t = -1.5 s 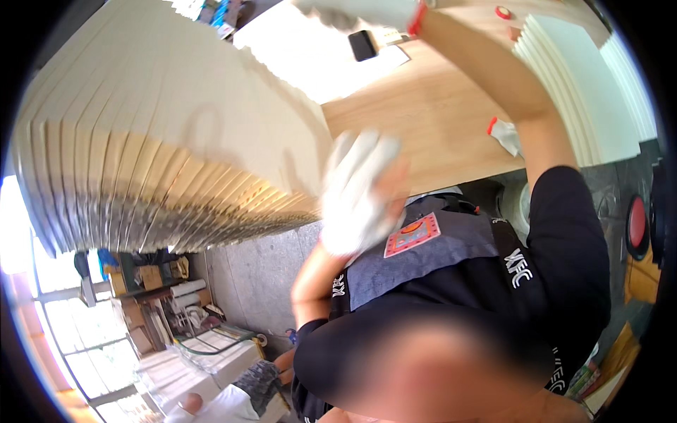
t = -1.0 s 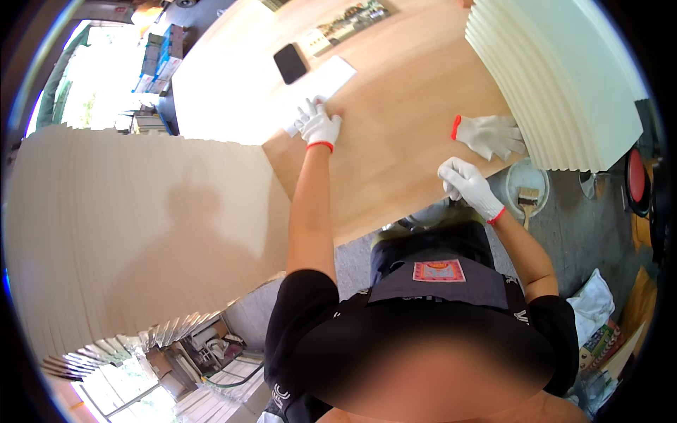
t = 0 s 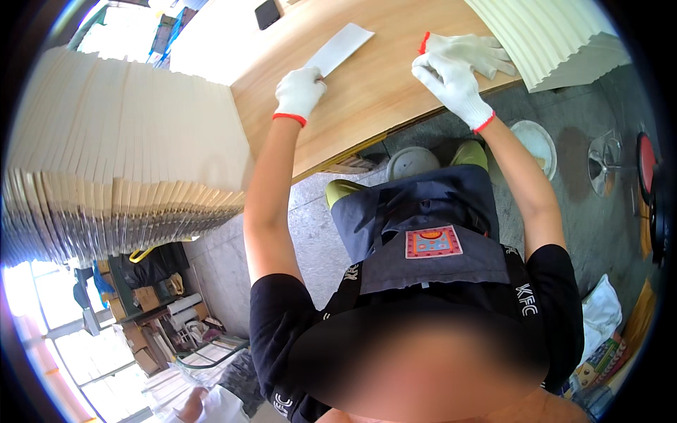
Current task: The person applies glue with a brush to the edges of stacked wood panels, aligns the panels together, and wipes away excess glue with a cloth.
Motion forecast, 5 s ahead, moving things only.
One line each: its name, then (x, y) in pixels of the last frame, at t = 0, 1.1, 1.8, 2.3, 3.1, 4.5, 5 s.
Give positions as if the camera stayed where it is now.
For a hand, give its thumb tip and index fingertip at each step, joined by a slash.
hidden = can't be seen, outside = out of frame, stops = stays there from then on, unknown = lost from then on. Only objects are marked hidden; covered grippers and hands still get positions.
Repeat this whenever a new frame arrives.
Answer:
paper strip, printed with white back: (334, 55) (381, 100) (453, 104) stops
left hand: (319, 88)/(315, 79) (367, 110)/(366, 71) unknown
right hand: (418, 72)/(420, 69) (507, 111)/(503, 105) (529, 181)/(540, 174) unknown

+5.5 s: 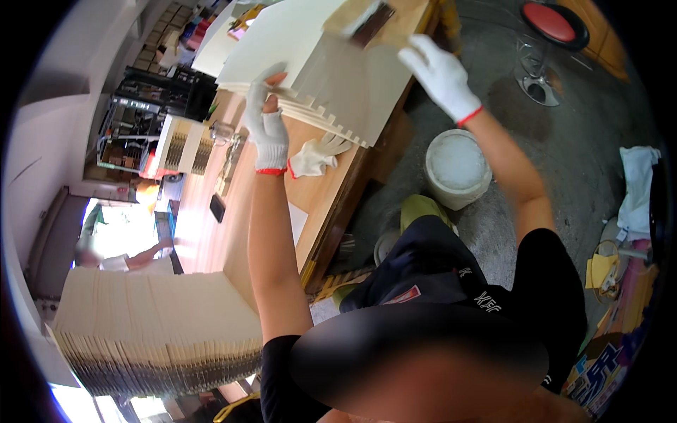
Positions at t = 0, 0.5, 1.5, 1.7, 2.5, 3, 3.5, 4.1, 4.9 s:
wide wooden glue brush: (373, 25) (341, 90) (344, 95) (337, 108) (338, 87) (457, 164) (463, 168) (459, 195) (459, 195)
cream rectangular panel: (273, 44) (273, 44) (273, 44) (273, 44) (273, 44) (274, 49) (279, 38) (229, 113) (250, 237)
left hand: (270, 93)/(281, 76) (266, 97)/(280, 91) (257, 99)/(282, 83) (258, 100)/(284, 86) (261, 99)/(280, 77) (242, 103)/(272, 86) (231, 83)/(258, 74) (211, 127)/(226, 115) (254, 260)/(255, 256)
right hand: (403, 55)/(411, 40) (374, 118)/(387, 94) (372, 131)/(365, 122) (371, 133)/(372, 138) (382, 104)/(382, 116) (466, 174)/(465, 179) (456, 179)/(456, 173) (352, 184)/(344, 183) (275, 191)/(282, 185)

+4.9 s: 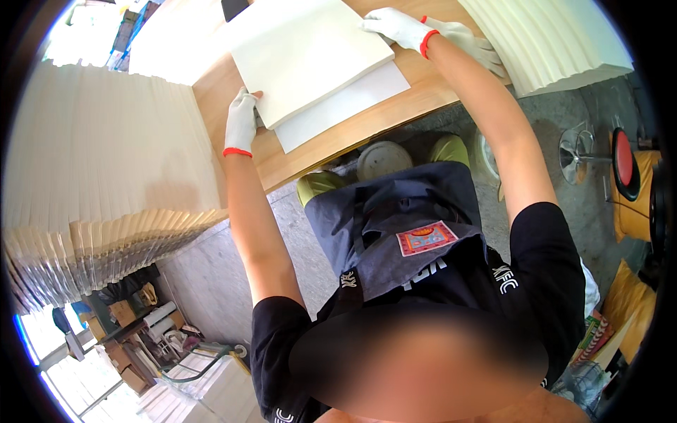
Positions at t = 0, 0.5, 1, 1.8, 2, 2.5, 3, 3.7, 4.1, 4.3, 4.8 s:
paper strip, printed with white back: (344, 108) (342, 114) (344, 129) (346, 130) (343, 130) (343, 131) (345, 128) (343, 130) (346, 127) (342, 115) (333, 103)
cream rectangular panel: (307, 55) (309, 86) stops
left hand: (260, 88)/(258, 83) (293, 141)/(270, 128) (288, 152)/(272, 138) (290, 157)/(273, 142) (295, 157)/(274, 140) (297, 156)/(274, 138) (295, 156)/(275, 139) (308, 158)/(288, 129) (308, 154)/(300, 122) (301, 140)/(303, 125) (292, 120)/(285, 121)
right hand: (358, 26)/(362, 26) (389, 88)/(396, 50) (396, 107)/(406, 64) stops

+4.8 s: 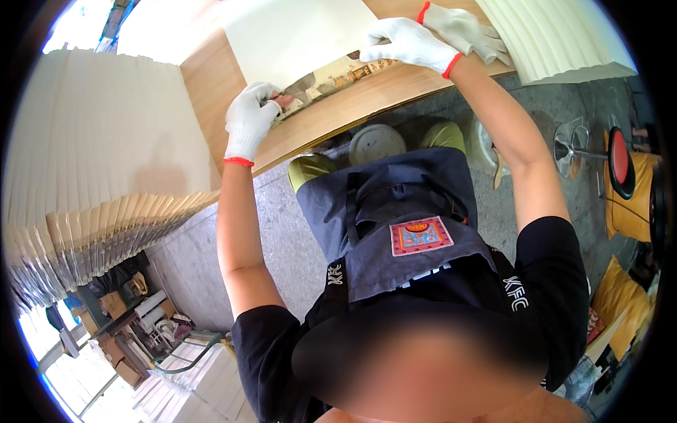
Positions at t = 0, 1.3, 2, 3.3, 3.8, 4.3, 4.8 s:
paper strip, printed with white back: (330, 79) (341, 75) (341, 75) (341, 75) (341, 75) (342, 80) (316, 61)
cream rectangular panel: (301, 37) (301, 37) (301, 37) (301, 37) (301, 37) (310, 30) (285, 15)
spare white glove with red cuff: (462, 31) (369, 81) (267, 131) (376, 74) (445, 14) stops
left hand: (284, 98)/(277, 100) (296, 73)/(340, 62) (312, 74)/(343, 61) (326, 66)/(338, 59) (324, 67)/(352, 52) (271, 97)/(277, 91) (266, 81)/(270, 75)
right hand: (366, 56)/(383, 53) (393, 66)/(384, 63) (284, 120)/(280, 118) (403, 61)/(391, 56) (385, 54)/(371, 38) (416, 38)/(381, 35) outside/(368, 0)

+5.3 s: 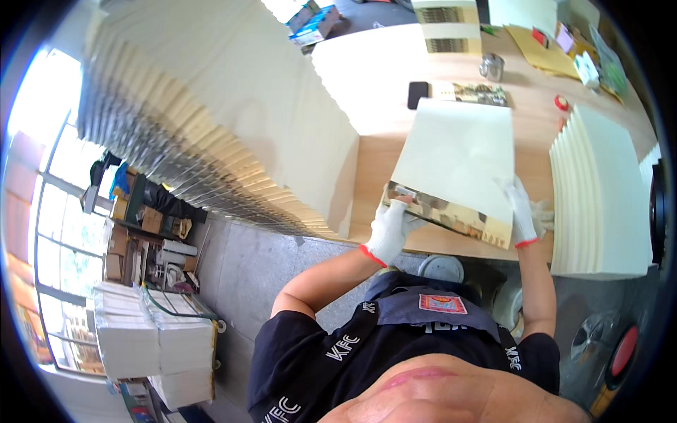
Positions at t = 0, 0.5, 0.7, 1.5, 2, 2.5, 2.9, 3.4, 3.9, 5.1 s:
paper strip, printed with white back: (449, 215) outside (77, 53) hidden hidden hidden hidden hidden hidden hidden
cream rectangular panel: (457, 161) outside (84, 50) (114, 72) hidden hidden hidden hidden hidden hidden
tall stack of panels with printed edges: (227, 127) (227, 127) (227, 127) (227, 127) (227, 127) (227, 127) (270, 157) (258, 116) (269, 100) (277, 106)
left hand: (408, 197)/(407, 188) (56, 69)/(75, 34) (39, 99)/(49, 89) (92, 100)/(100, 90) (94, 88)/(108, 81) (190, 192)/(178, 199) (307, 205)/(303, 210) (303, 191)/(301, 189) (307, 170)/(307, 166) (304, 160)/(296, 158)
right hand: (507, 181)/(499, 171) outside outside outside outside unknown

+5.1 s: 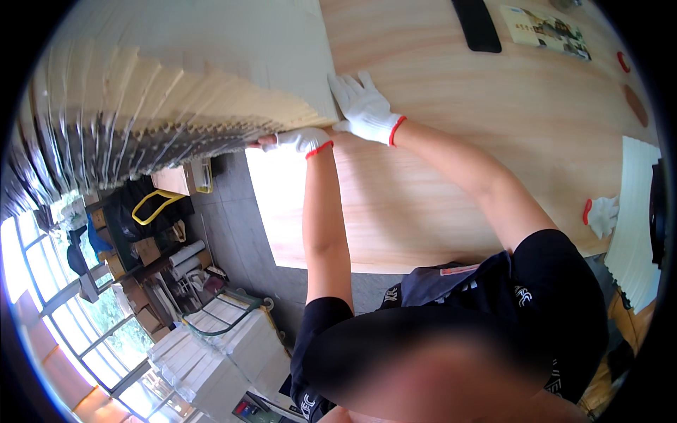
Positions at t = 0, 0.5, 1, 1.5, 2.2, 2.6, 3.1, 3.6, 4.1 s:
tall stack of panels with printed edges: (180, 95) (196, 93) (193, 85) (131, 28) stops
paper strip, printed with white back: (547, 33) (547, 33) (547, 33) (547, 33) (547, 33) (547, 33) (544, 26) (545, 24) (566, 192)
left hand: (257, 145)/(245, 140) (250, 128)/(236, 131) (258, 128)/(241, 128) (332, 138)/(315, 121) (518, 128)/(507, 102) (517, 35)/(504, 12) (501, 17)/(498, 4) (497, 2)/outside (536, 144)/(530, 132)
right hand: (336, 123)/(332, 75) (330, 110)/(328, 62) (325, 110)/(327, 62) (399, 166)/(397, 131) (546, 222)/(556, 206) (543, 235)/(553, 223) (543, 238)/(554, 225) (543, 239)/(554, 226) (554, 236)/(574, 229)

